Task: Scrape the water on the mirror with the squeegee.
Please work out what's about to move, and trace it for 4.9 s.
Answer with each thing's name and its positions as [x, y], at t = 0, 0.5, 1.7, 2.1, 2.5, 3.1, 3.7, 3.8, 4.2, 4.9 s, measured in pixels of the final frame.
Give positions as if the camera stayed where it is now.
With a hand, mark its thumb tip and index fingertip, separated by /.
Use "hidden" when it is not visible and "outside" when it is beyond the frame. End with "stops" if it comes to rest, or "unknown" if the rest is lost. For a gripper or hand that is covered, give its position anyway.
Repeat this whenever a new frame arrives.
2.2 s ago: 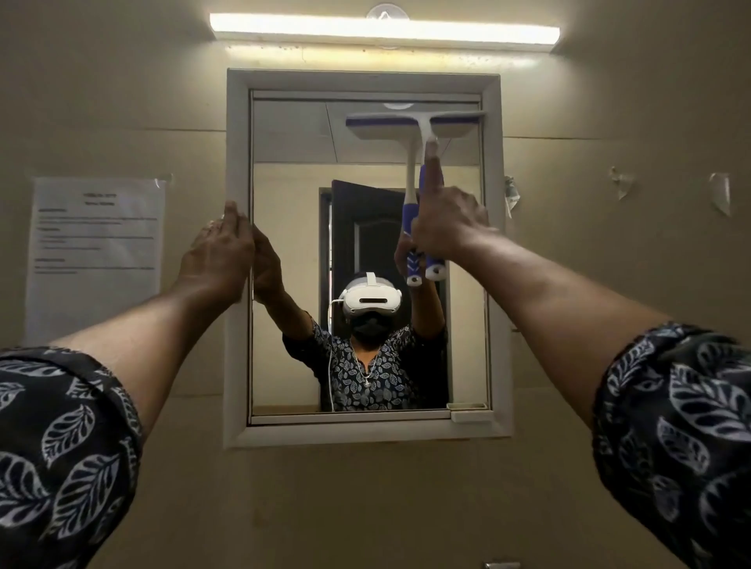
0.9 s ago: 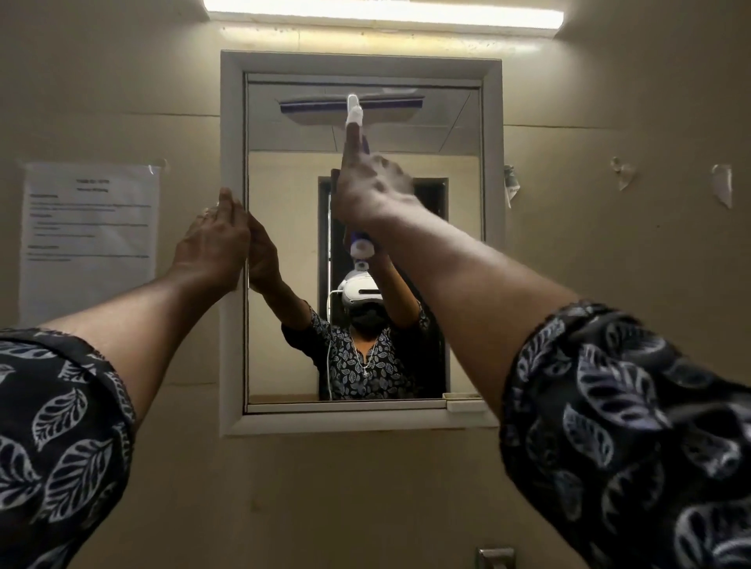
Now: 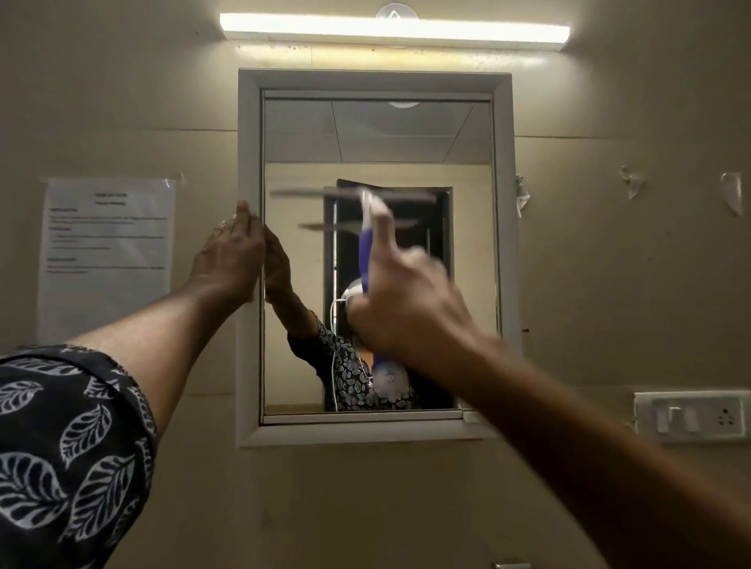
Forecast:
white and blue squeegee: [368, 235] [335, 182] [374, 157] [376, 239] [361, 437] [351, 418] [345, 441] [409, 366] [446, 491] [405, 374]
right hand: [357, 291]/[365, 186] [319, 242]/[330, 154] [365, 208]/[372, 129] [355, 304]/[379, 211] [339, 498]/[364, 408] [320, 485]/[365, 369] [329, 493]/[359, 376] [382, 421]/[414, 314] [433, 547]/[459, 435] [384, 445]/[412, 341]

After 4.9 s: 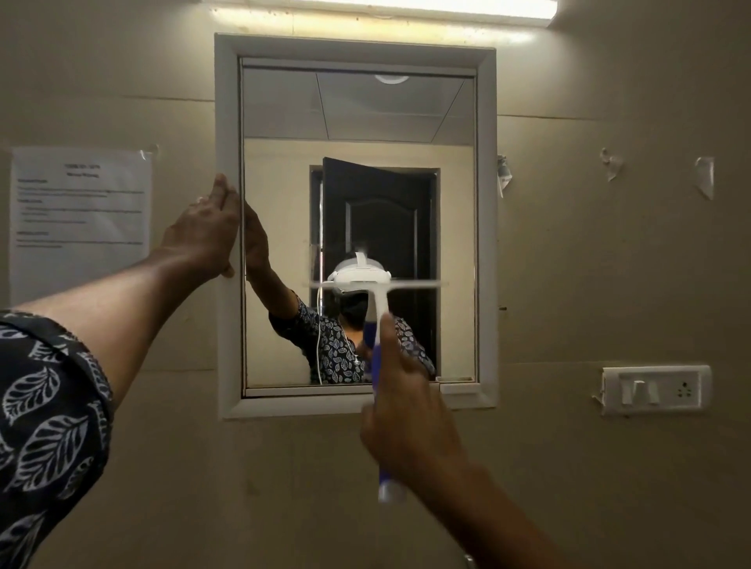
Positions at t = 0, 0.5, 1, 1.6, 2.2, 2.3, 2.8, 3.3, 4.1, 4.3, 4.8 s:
white and blue squeegee: [381, 346] [386, 424] [316, 123] [309, 414] [389, 243] [409, 133] [363, 219] [358, 442] [435, 139] [431, 181] [430, 382]
left hand: [221, 262]/[229, 182] [220, 260]/[228, 180] [218, 259]/[228, 177] [221, 261]/[231, 182] [222, 259]/[227, 177] [221, 260]/[231, 178] [221, 262]/[229, 180] [217, 242]/[224, 179] [223, 267]/[231, 183] stops
right hand: [361, 413]/[388, 314] [366, 480]/[382, 364] [319, 179]/[320, 94] [291, 482]/[312, 383] [381, 271]/[379, 208] [400, 182]/[401, 113] [356, 286]/[361, 197] [340, 489]/[351, 400] [422, 202]/[440, 111] [418, 240]/[432, 160] [409, 449]/[438, 341]

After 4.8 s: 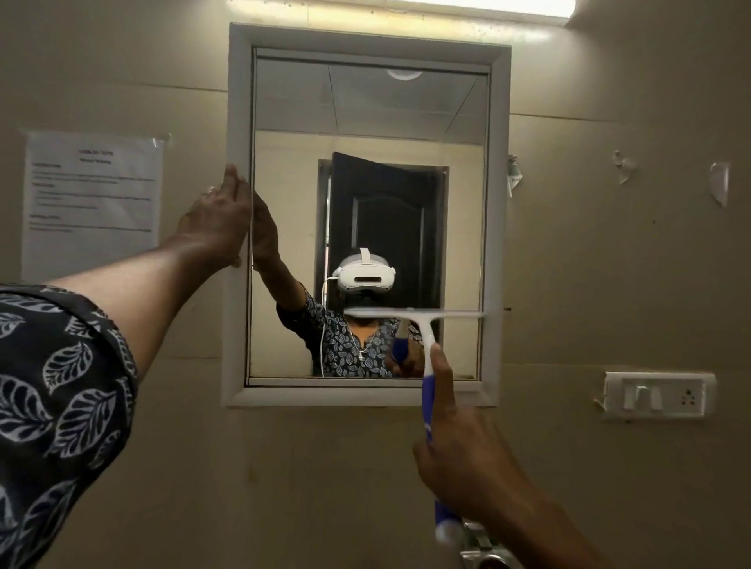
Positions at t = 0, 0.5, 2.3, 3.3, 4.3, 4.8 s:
white and blue squeegee: [432, 378] [431, 435] [392, 238] [432, 300] [358, 81] [326, 158]
left hand: [230, 257]/[240, 174] [231, 255]/[242, 172] [228, 241]/[234, 166] [229, 256]/[240, 172] [231, 251]/[241, 170] [233, 249]/[241, 169]
right hand: [408, 443]/[442, 338] [410, 489]/[431, 383] [373, 281]/[381, 194] [405, 344]/[428, 252] [348, 129]/[351, 68] [317, 220]/[323, 127]

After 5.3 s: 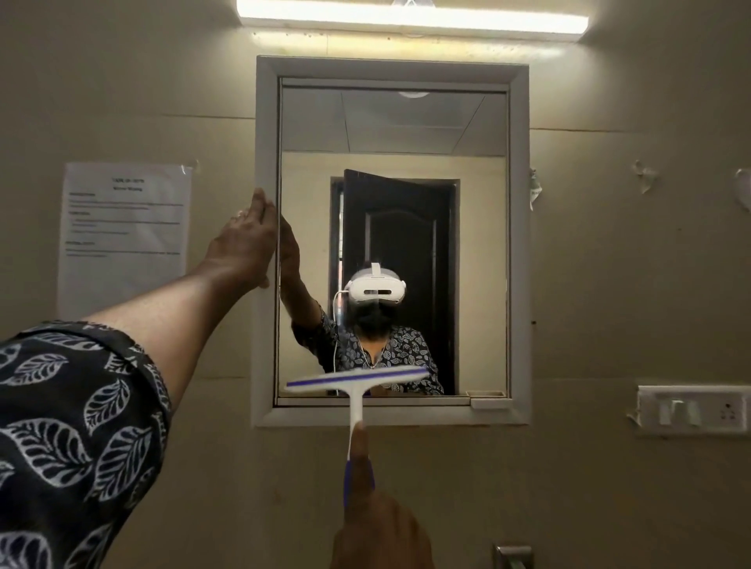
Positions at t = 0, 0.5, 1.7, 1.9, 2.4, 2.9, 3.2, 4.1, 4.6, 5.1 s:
white and blue squeegee: [357, 455] [422, 253] [465, 471] [455, 417] [368, 122] [370, 390] [367, 457] [458, 305] [460, 477] [456, 479]
right hand: [358, 464]/[380, 380] [415, 259]/[422, 188] [443, 486]/[460, 410] [428, 456]/[428, 356] [359, 160]/[360, 96] [354, 453]/[377, 353] [347, 510]/[372, 406] [434, 355]/[463, 268] [449, 525]/[472, 433] [447, 525]/[473, 421]

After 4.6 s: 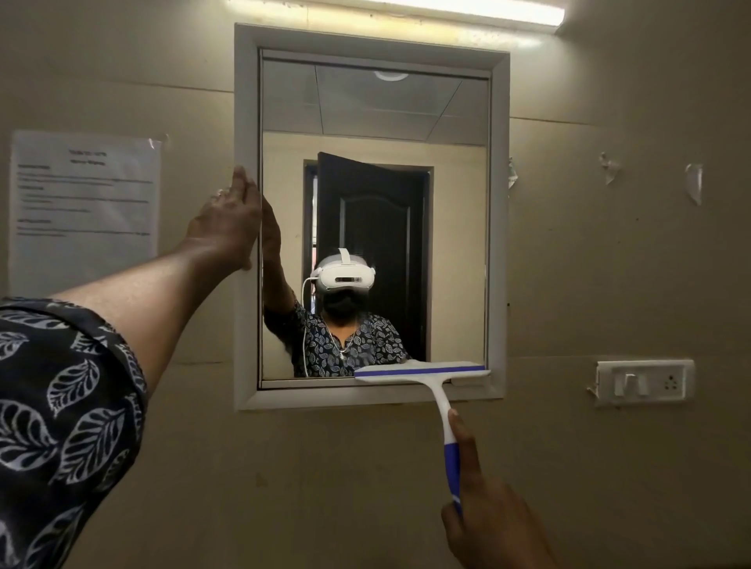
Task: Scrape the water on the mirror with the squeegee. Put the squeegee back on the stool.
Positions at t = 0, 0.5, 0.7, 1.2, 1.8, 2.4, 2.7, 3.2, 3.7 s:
white and blue squeegee: [451, 443] [448, 445] [450, 443] [523, 371] outside outside outside outside outside
left hand: [239, 261]/[248, 176] [238, 256]/[248, 189] [237, 284]/[244, 224] [373, 377]/[328, 308] [656, 487]/[584, 416] outside outside outside outside
right hand: [434, 492]/[458, 405] [432, 492]/[458, 394] [434, 486]/[458, 389] [485, 414]/[511, 331] [710, 511]/[720, 466] outside outside outside outside

